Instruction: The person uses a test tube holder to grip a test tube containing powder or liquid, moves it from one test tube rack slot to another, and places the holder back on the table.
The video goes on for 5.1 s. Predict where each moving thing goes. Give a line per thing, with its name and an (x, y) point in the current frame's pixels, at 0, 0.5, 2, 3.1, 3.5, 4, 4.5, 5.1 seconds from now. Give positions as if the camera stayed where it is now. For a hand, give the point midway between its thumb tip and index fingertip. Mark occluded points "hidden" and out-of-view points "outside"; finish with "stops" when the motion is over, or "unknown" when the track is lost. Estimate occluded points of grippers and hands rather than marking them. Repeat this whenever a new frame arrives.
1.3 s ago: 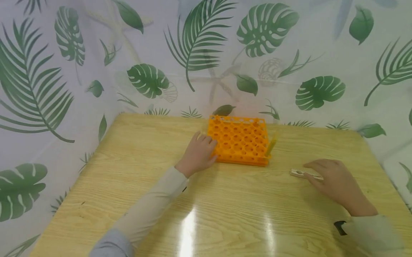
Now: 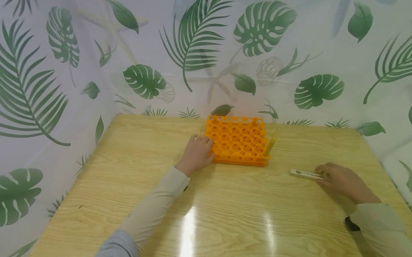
wooden test tube holder: (317, 177) (316, 177) (323, 165) (347, 130) (342, 121) (326, 116) (310, 114) (300, 119)
right hand: (313, 174) (312, 174) (322, 165) (344, 135) (343, 131) (331, 125) (317, 123) (307, 128)

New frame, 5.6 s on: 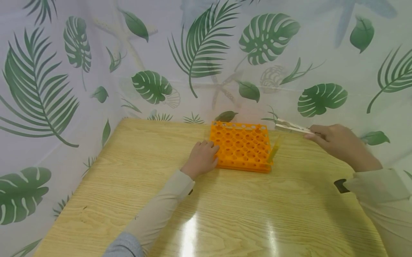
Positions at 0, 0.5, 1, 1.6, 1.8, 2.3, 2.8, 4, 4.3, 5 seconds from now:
wooden test tube holder: (300, 129) (299, 133) (298, 137) (297, 139) (297, 141) (295, 143) (293, 145) (291, 149) (290, 149) (289, 152)
right hand: (307, 138) (305, 141) (304, 144) (304, 146) (303, 147) (302, 150) (301, 152) (297, 155) stops

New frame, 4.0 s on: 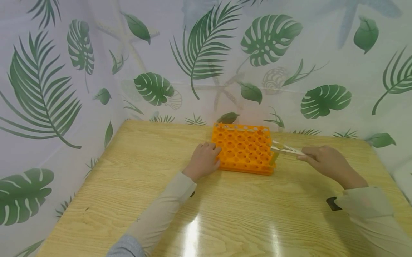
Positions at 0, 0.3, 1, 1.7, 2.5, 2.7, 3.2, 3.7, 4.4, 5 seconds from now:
wooden test tube holder: (294, 151) (293, 151) (291, 154) (291, 156) (289, 158) (289, 159) stops
right hand: (300, 157) (299, 157) (299, 160) (298, 162) (296, 163) stops

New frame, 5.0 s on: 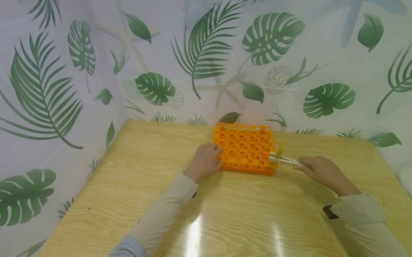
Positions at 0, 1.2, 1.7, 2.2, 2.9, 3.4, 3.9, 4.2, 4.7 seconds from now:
wooden test tube holder: (290, 161) (291, 161) (291, 161) (292, 160) (294, 157) (296, 154) (297, 151) (298, 149) (297, 146)
test tube with yellow contents: (279, 153) (280, 153) (280, 153) (281, 152) (283, 150) (284, 147) (286, 144) (287, 142) (287, 139)
right hand: (298, 166) (298, 165) (298, 165) (299, 164) (302, 161) (302, 159) (304, 156) (305, 155) (303, 152)

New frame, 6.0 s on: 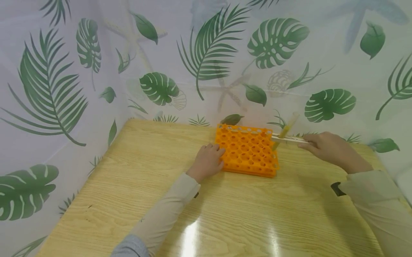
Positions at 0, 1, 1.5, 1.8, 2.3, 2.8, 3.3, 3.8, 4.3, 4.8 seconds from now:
wooden test tube holder: (294, 140) (285, 133) (280, 129) (276, 126) (271, 123) (265, 119) (261, 118) (256, 118) (250, 117) (244, 117)
test tube with yellow contents: (285, 131) (275, 124) (269, 121) (266, 119) (261, 115) (256, 112) (252, 111) (247, 111) (241, 110) (235, 111)
right hand: (298, 143) (292, 139) (287, 136) (286, 132) (280, 129) (275, 126) (272, 125) (267, 124) (262, 122) (257, 122)

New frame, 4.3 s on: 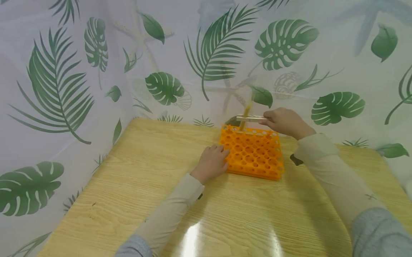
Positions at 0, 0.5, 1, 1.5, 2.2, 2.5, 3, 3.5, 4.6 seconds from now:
wooden test tube holder: (256, 119) (250, 118) (245, 119) (241, 121) (237, 122) (237, 122) (236, 124) (235, 125) (235, 128)
test tube with yellow contents: (247, 111) (241, 113) (236, 114) (232, 116) (227, 117) (227, 117) (226, 119) (226, 120) (226, 123)
right hand: (267, 124) (262, 124) (257, 124) (253, 126) (248, 127) (247, 128) (247, 128) (246, 129) (246, 132)

